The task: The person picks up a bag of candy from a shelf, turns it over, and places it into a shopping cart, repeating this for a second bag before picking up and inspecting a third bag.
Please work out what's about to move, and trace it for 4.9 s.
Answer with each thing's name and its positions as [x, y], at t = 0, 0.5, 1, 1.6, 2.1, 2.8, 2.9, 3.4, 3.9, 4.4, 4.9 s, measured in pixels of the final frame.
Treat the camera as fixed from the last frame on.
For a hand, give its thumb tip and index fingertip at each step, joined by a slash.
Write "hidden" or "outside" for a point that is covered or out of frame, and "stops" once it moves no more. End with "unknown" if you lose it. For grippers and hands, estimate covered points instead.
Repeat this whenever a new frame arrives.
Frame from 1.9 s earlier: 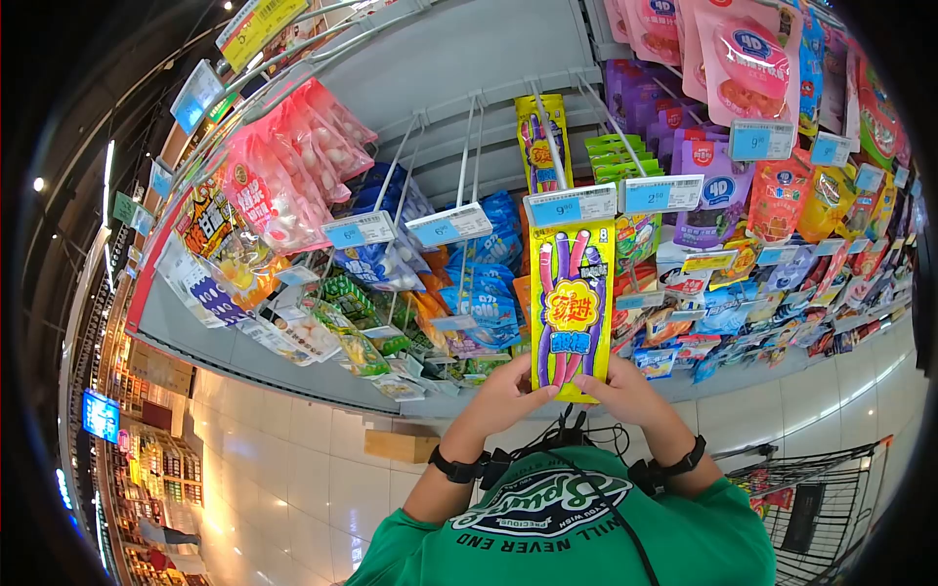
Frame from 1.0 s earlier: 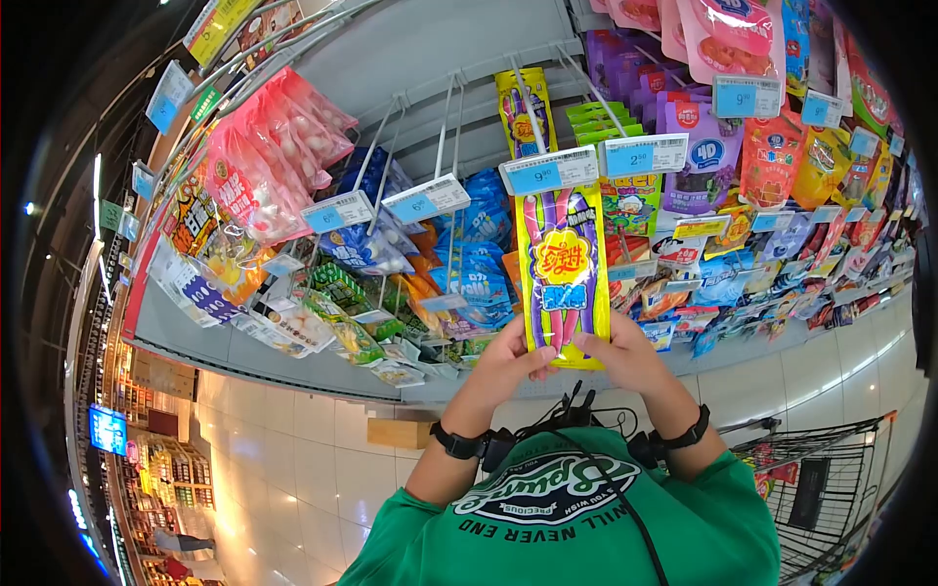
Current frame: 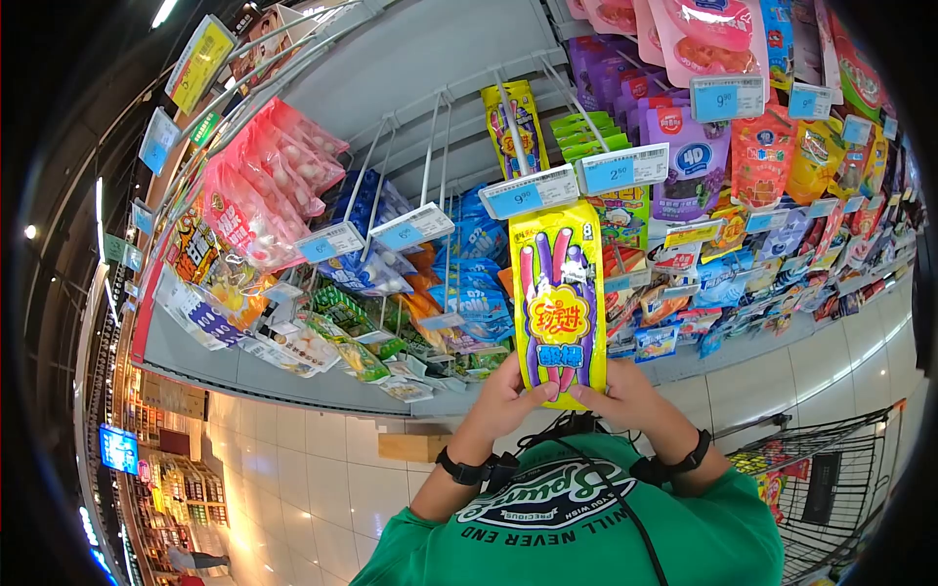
yellow Chupa Chups candy bag: [558, 308] [556, 301] [556, 307] [555, 307] [556, 309] [558, 304] [557, 304] [551, 261] [530, 168] [522, 137] [525, 143]
left hand: [554, 387]/[551, 349] [559, 373]/[551, 341] [561, 379]/[554, 351] [560, 377]/[556, 358] [558, 377]/[555, 359] [545, 353]/[549, 341] [537, 344]/[546, 338] [542, 323]/[553, 320] [512, 255]/[526, 261] [509, 287]/[520, 290] [482, 332]/[495, 333]
right hand: [574, 392]/[570, 374] [576, 373]/[568, 357] [579, 380]/[572, 364] [578, 380]/[570, 366] [576, 378]/[567, 363] [576, 369]/[566, 357] [578, 367]/[565, 358] [576, 304]/[565, 309] [551, 218]/[555, 198] [538, 159]/[531, 156] [514, 226]/[504, 226]

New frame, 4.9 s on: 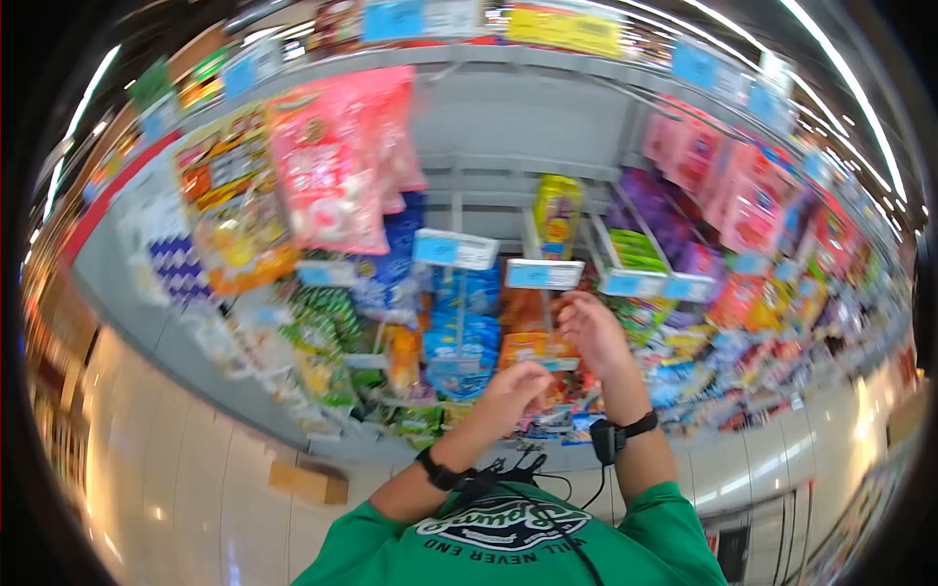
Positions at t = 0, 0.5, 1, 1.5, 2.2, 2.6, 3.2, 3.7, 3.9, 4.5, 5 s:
yellow Chupa Chups candy bag: hidden hidden outside outside [603, 581] outside outside [389, 582] [389, 578] [419, 585] [421, 549]
left hand: [543, 379]/[549, 383] [496, 471]/[500, 472] [381, 485]/[384, 482] [425, 545]/[420, 541] [423, 581]/[417, 577] [429, 556]/[431, 550] outside outside/[374, 578] [356, 576]/[364, 564] outside/[396, 575] [371, 567]/[372, 556]
right hand: [582, 301]/[568, 297] [688, 535]/[691, 525] outside outside outside outside outside outside/[382, 585] outside/[382, 583] outside/[436, 582] [379, 577]/[404, 551]

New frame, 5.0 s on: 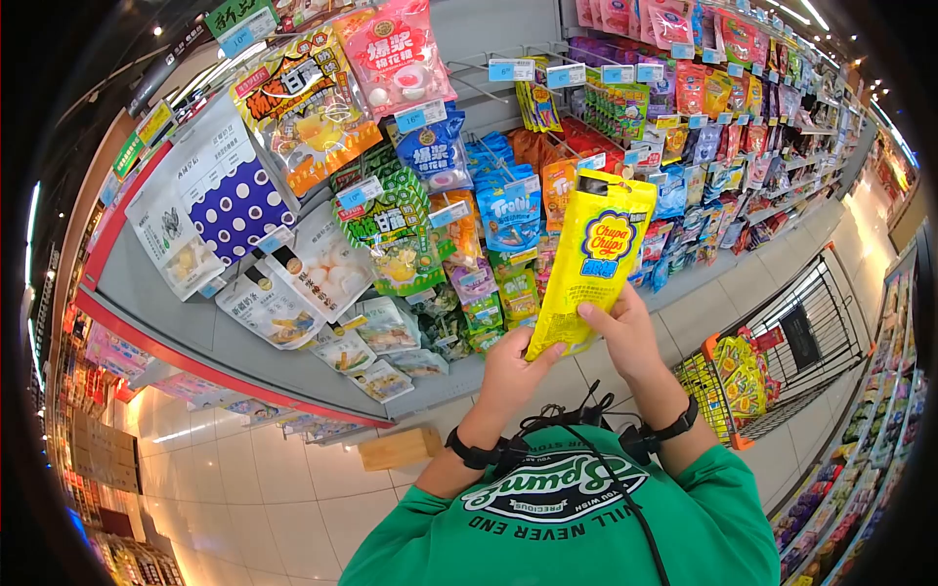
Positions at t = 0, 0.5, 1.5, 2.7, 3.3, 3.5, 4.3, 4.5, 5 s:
yellow Chupa Chups candy bag: [595, 264] [627, 281] [588, 279] [597, 162] [585, 134] [570, 110] [543, 96] [544, 106] [544, 106]
left hand: [556, 348]/[550, 338] [582, 362]/[581, 345] [588, 344]/[586, 332] [625, 171]/[623, 177] [608, 142]/[606, 145] [599, 147]/[601, 150] [590, 165]/[594, 167] [592, 177]/[596, 180] [547, 305]/[549, 307]
right hand: [581, 310]/[584, 275] [603, 308]/[596, 292] [592, 308]/[584, 281] [631, 165]/[619, 161] [628, 148]/[618, 148] [615, 121]/[606, 122] [573, 107]/[563, 112] [587, 109]/[575, 110] [708, 274]/[700, 272]

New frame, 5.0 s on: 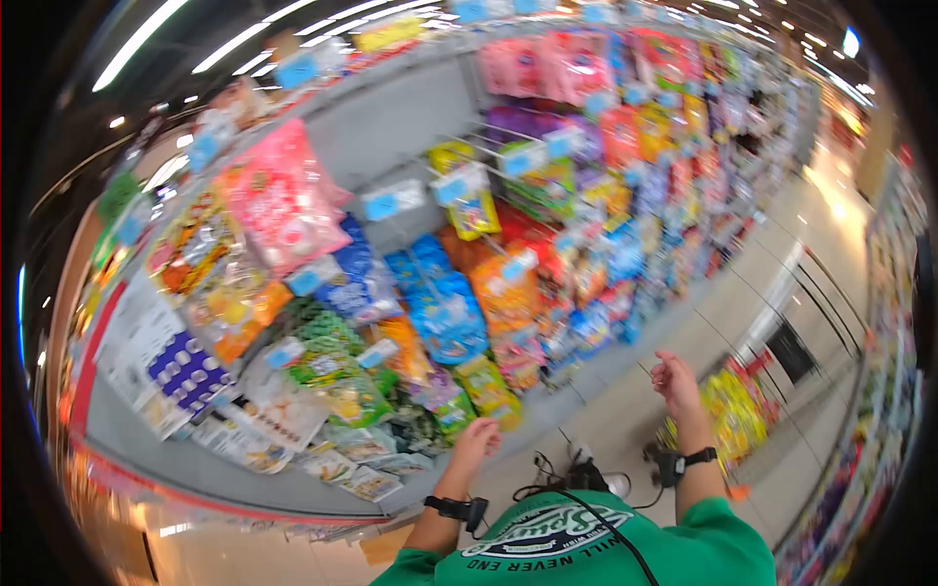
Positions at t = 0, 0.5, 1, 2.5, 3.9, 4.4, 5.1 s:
yellow Chupa Chups candy bag: hidden hidden [700, 454] [728, 375] [541, 492] [589, 389] [529, 257]
left hand: [492, 427]/[496, 426] [459, 577]/[457, 575] [522, 565]/[516, 566] [595, 491]/[585, 475] outside/[538, 574] [547, 530]/[539, 505] [513, 569]/[507, 572]
right hand: [666, 358]/[657, 357] [739, 481]/[734, 480] [714, 446]/[717, 446] [738, 403]/[739, 403] [558, 577]/[543, 562] [596, 489]/[585, 476] [564, 291]/[556, 288]

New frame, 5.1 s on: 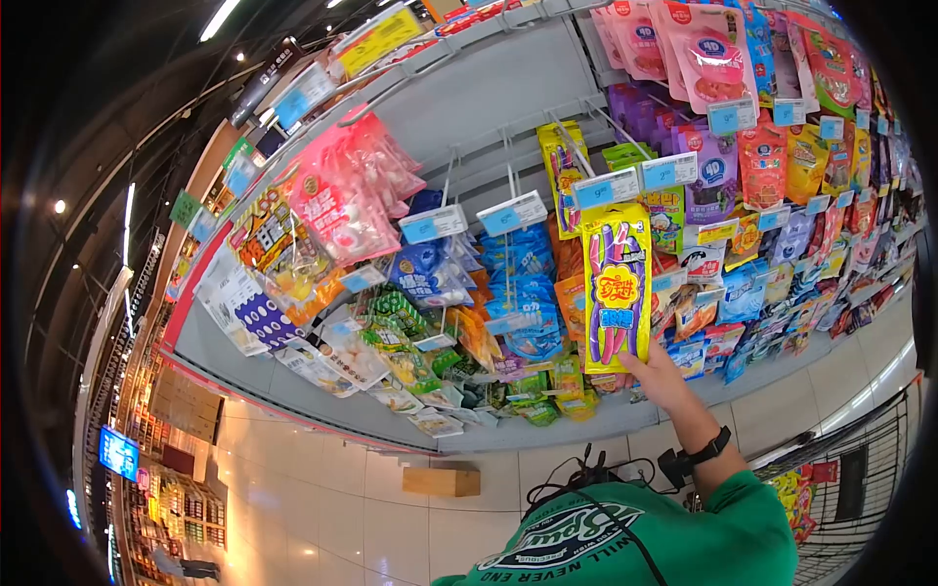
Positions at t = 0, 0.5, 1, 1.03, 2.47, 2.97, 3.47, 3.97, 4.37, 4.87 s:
yellow Chupa Chups candy bag: [616, 287] [612, 281] [610, 286] [610, 286] [570, 182] [574, 196] stops
yellow Chupa Chups candy bag: hidden hidden hidden hidden hidden hidden hidden [718, 552] [711, 535] [705, 536]
left hand: [496, 554]/[491, 553] [487, 501]/[491, 500] [501, 532]/[492, 523] [501, 532]/[492, 523] [509, 527]/[508, 524] [501, 531]/[497, 522] [478, 493]/[474, 492] [516, 492]/[516, 490] [518, 546]/[515, 543] [513, 585]/[509, 582]
right hand: [623, 356]/[620, 345] [624, 348]/[619, 338] [625, 349]/[619, 338] [625, 347]/[619, 336] [579, 212]/[575, 215] [590, 232]/[579, 231] [734, 530]/[730, 527] [733, 566]/[734, 568] [721, 543]/[732, 541] [712, 547]/[720, 541]

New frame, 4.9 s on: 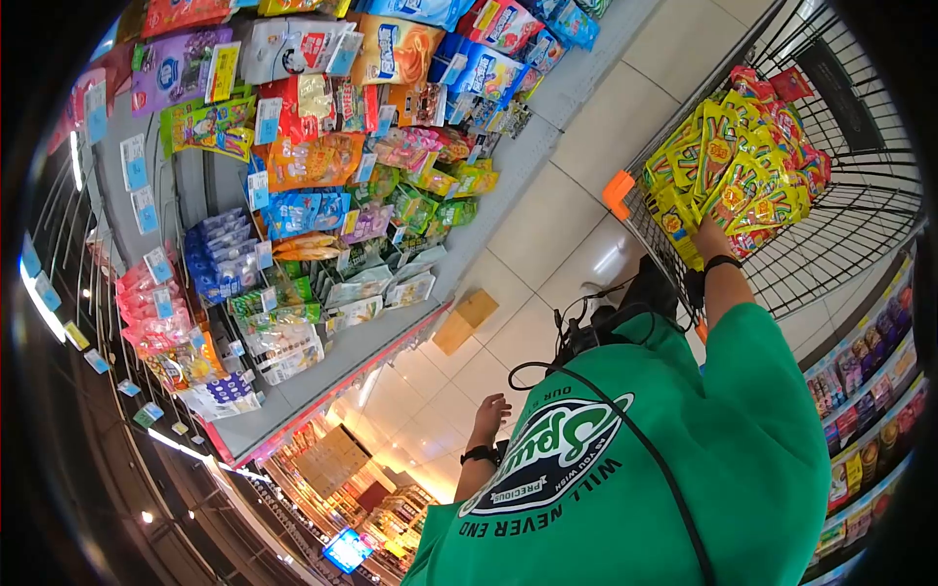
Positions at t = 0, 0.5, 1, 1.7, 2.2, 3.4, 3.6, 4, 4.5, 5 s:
yellow Chupa Chups candy bag: [677, 227] [690, 225] [415, 428] [354, 479] [368, 469] [312, 296] [267, 270] [224, 211] [225, 196] [218, 211]
left hand: [501, 400]/[503, 395] [488, 382]/[490, 374] [409, 441]/[379, 435] [396, 493]/[392, 477] [404, 484]/[403, 474] [360, 351]/[365, 338] [302, 316]/[309, 304] [248, 243]/[254, 230] [248, 224]/[255, 215] [243, 239]/[250, 222]
right hand: [696, 237]/[703, 223] [689, 227]/[695, 221] [415, 435]/[417, 416] [370, 513]/[359, 504] [361, 501]/[358, 486] [416, 360]/[414, 336] [451, 323]/[444, 294] [478, 272]/[477, 245] [418, 276]/[419, 253] [386, 279]/[387, 253]

